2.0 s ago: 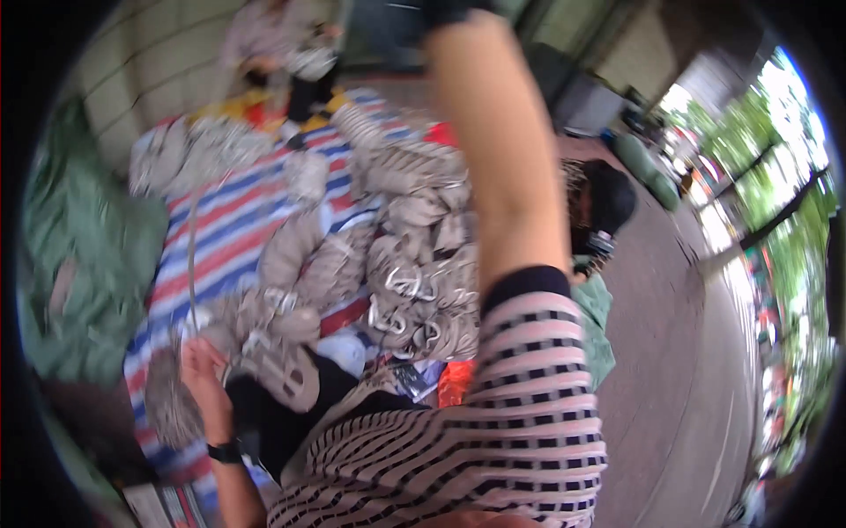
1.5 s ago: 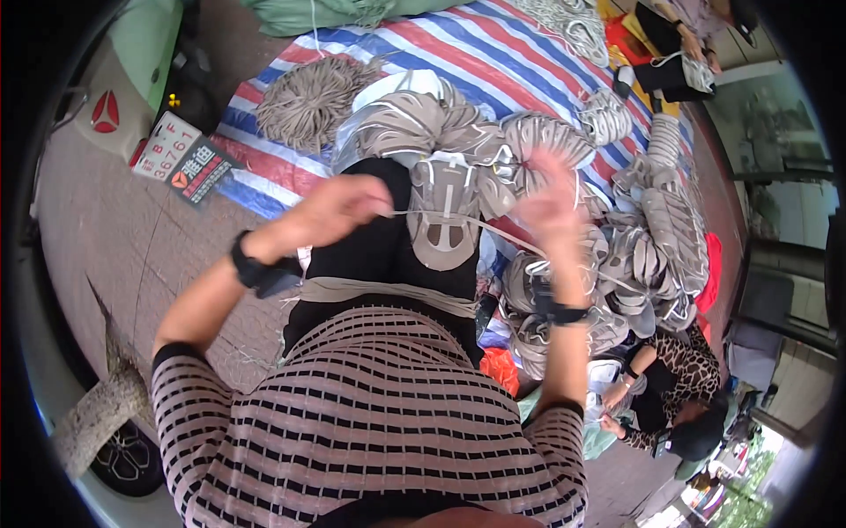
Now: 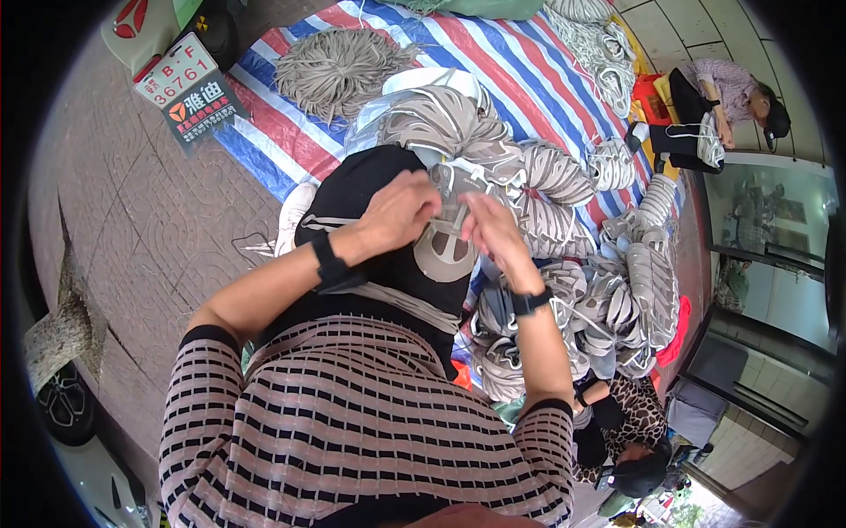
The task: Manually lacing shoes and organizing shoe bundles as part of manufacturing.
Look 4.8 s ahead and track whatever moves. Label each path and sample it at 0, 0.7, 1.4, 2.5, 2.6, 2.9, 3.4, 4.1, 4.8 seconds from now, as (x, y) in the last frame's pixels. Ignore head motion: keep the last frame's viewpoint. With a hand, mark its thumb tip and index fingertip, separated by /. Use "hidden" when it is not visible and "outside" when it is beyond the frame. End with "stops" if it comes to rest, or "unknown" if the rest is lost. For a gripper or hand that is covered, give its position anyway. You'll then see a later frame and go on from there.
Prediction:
flat grey shoelace: (443, 224) (435, 227) (428, 225) (464, 235) (462, 232) (446, 228) (430, 227) (455, 228) (468, 236)
left hand: (431, 210)/(432, 206) (422, 224)/(418, 221) (418, 218)/(430, 202) (425, 241)/(435, 209) (436, 239)/(448, 206) (419, 209)/(430, 216) (406, 220)/(404, 217) (415, 225)/(429, 221) (476, 209)/(474, 212)
right hand: (464, 203)/(453, 212) (442, 225)/(432, 218) (457, 213)/(450, 210) (565, 172)/(563, 169) (610, 191)/(612, 187) (476, 207)/(476, 188) (456, 223)/(452, 215) (636, 223)/(638, 222) (553, 263)/(550, 261)

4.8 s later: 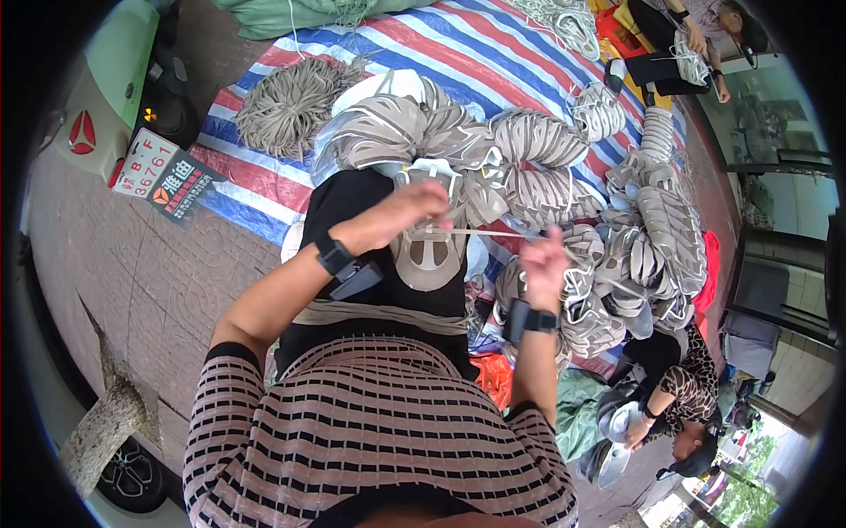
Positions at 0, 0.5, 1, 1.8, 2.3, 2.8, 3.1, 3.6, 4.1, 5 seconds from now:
flat grey shoelace: (456, 231) (413, 221) (407, 225) (424, 235) (429, 234) (418, 213) (427, 196) (418, 209) (396, 208) (420, 227)
left hand: (447, 206)/(447, 209) (174, 172)/(179, 161) (323, 185)/(322, 178) (418, 227)/(425, 222) (420, 236)/(432, 227) (412, 219)/(423, 218) (413, 211)/(425, 213) (415, 216)/(418, 210) (104, 72)/(104, 76) (395, 216)/(399, 200)
right hand: (558, 232)/(554, 231) (660, 409)/(658, 411) (628, 335)/(636, 320) (445, 241)/(441, 244) (441, 247)/(441, 251) (426, 217)/(430, 200) (426, 223)/(430, 213) (428, 232)/(436, 227) (448, 229)/(444, 226) (447, 244)/(445, 239)

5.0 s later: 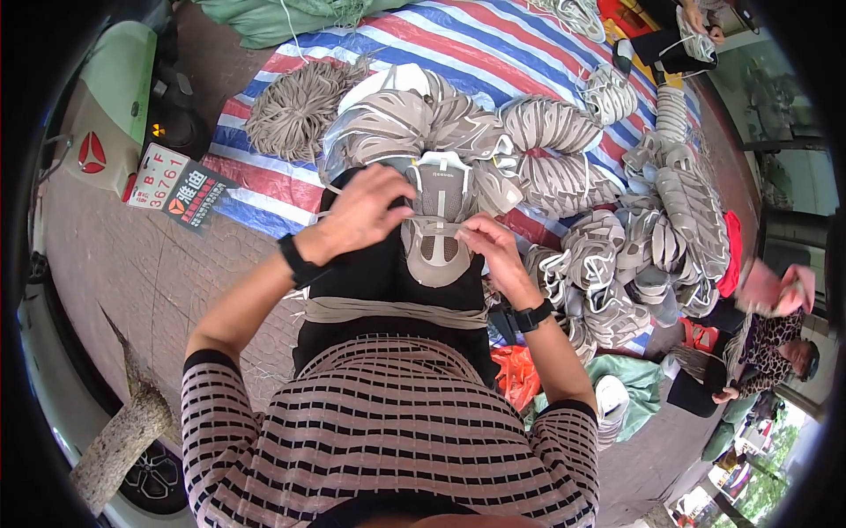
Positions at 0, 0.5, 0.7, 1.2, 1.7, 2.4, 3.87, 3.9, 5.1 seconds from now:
flat grey shoelace: (434, 222) (432, 213) (430, 211) (408, 204) (408, 226) (456, 214) (435, 208) (438, 208) (421, 219)
left hand: (407, 212)/(409, 196) (390, 169)/(385, 165) (400, 174)/(380, 189) (286, 108)/(295, 116) (106, 246)/(110, 233) (366, 171)/(367, 169) (394, 190)/(395, 186) (395, 198)/(396, 194) (408, 221)/(407, 216)
right hand: (462, 238)/(459, 233) (469, 225)/(460, 222) (467, 224)/(464, 210) (421, 232)/(422, 223) (737, 178)/(734, 166) (705, 293)/(703, 296) (574, 169)/(565, 163) (586, 180)/(578, 174) (431, 212)/(426, 209)

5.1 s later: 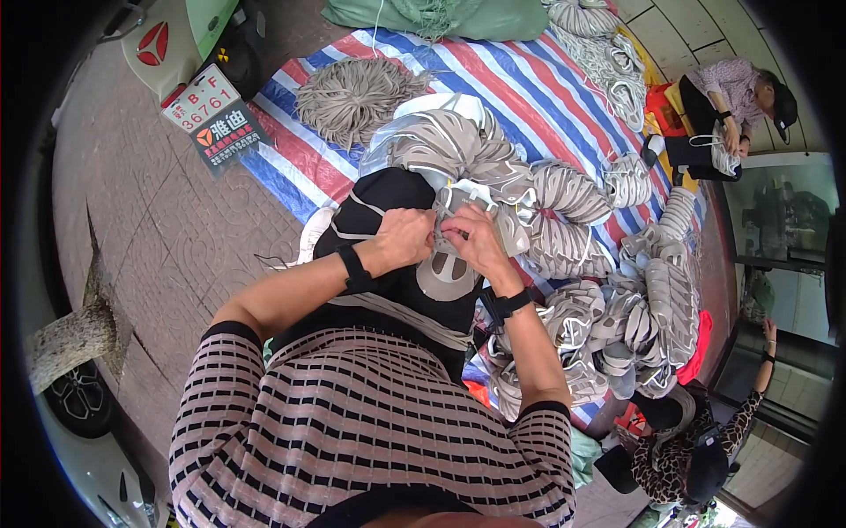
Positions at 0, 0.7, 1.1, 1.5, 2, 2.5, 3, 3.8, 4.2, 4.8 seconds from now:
flat grey shoelace: (438, 238) (442, 239) (458, 238) (461, 243) (474, 257) (457, 246) (457, 249) (467, 254) (465, 249) (443, 236)
left hand: (426, 235)/(426, 231) (431, 240)/(427, 232) (444, 233)/(427, 240) (437, 235)/(433, 230) (436, 237)/(443, 231) (432, 274)/(449, 249) (421, 295)/(448, 281) (446, 258)/(462, 247) (462, 234)/(462, 223) (326, 168)/(300, 172)
right hand: (448, 234)/(446, 230) (445, 234)/(442, 230) (587, 221)/(583, 216) (669, 302)/(671, 296) (706, 352)/(708, 345) (476, 242)/(481, 234) (471, 226)/(476, 222) (478, 254)/(488, 250) (494, 252)/(501, 231) (477, 254)/(478, 256)

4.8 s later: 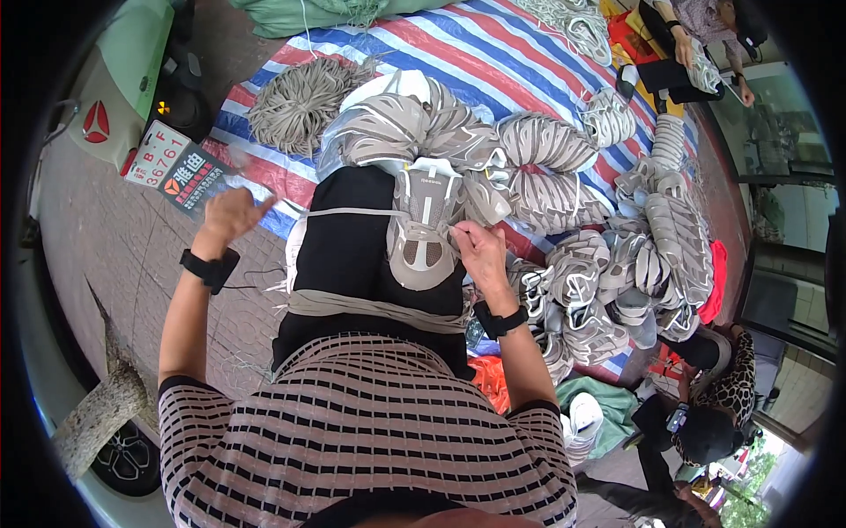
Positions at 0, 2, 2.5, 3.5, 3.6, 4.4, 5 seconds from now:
grey shoe upper: (426, 226) (411, 223) (412, 220) (402, 224) (403, 224) (431, 231) (433, 231)
flat grey shoelace: (412, 222) (387, 212) (392, 208) (404, 221) (404, 220) (419, 217) (404, 224)
left hand: (278, 186)/(257, 197) (158, 144)/(159, 132) (319, 168)/(323, 163) (395, 207)/(390, 199) (394, 205)/(391, 199) (378, 186)/(385, 180) (295, 127)/(304, 113)
right hand: (454, 231)/(457, 232) (429, 227)/(432, 217) (415, 230)/(425, 218) (408, 212)/(411, 210) (408, 213)/(411, 210) (441, 221)/(442, 226) (444, 233)/(441, 241)

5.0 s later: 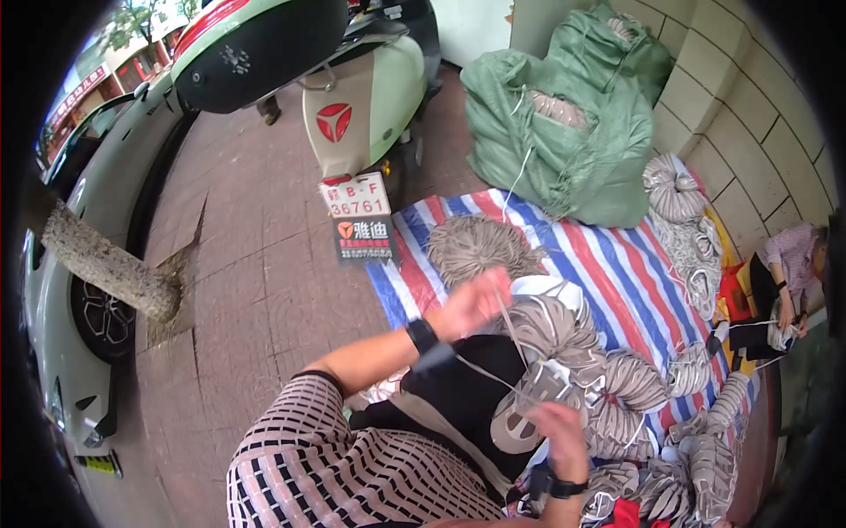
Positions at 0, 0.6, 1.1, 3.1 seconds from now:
left hand: (492, 278)/(502, 272) (268, 220)/(273, 211) (339, 230)/(344, 230) (512, 378)/(512, 369)
right hand: (546, 412)/(540, 417) (688, 525)/(686, 522) outside (604, 403)/(595, 393)

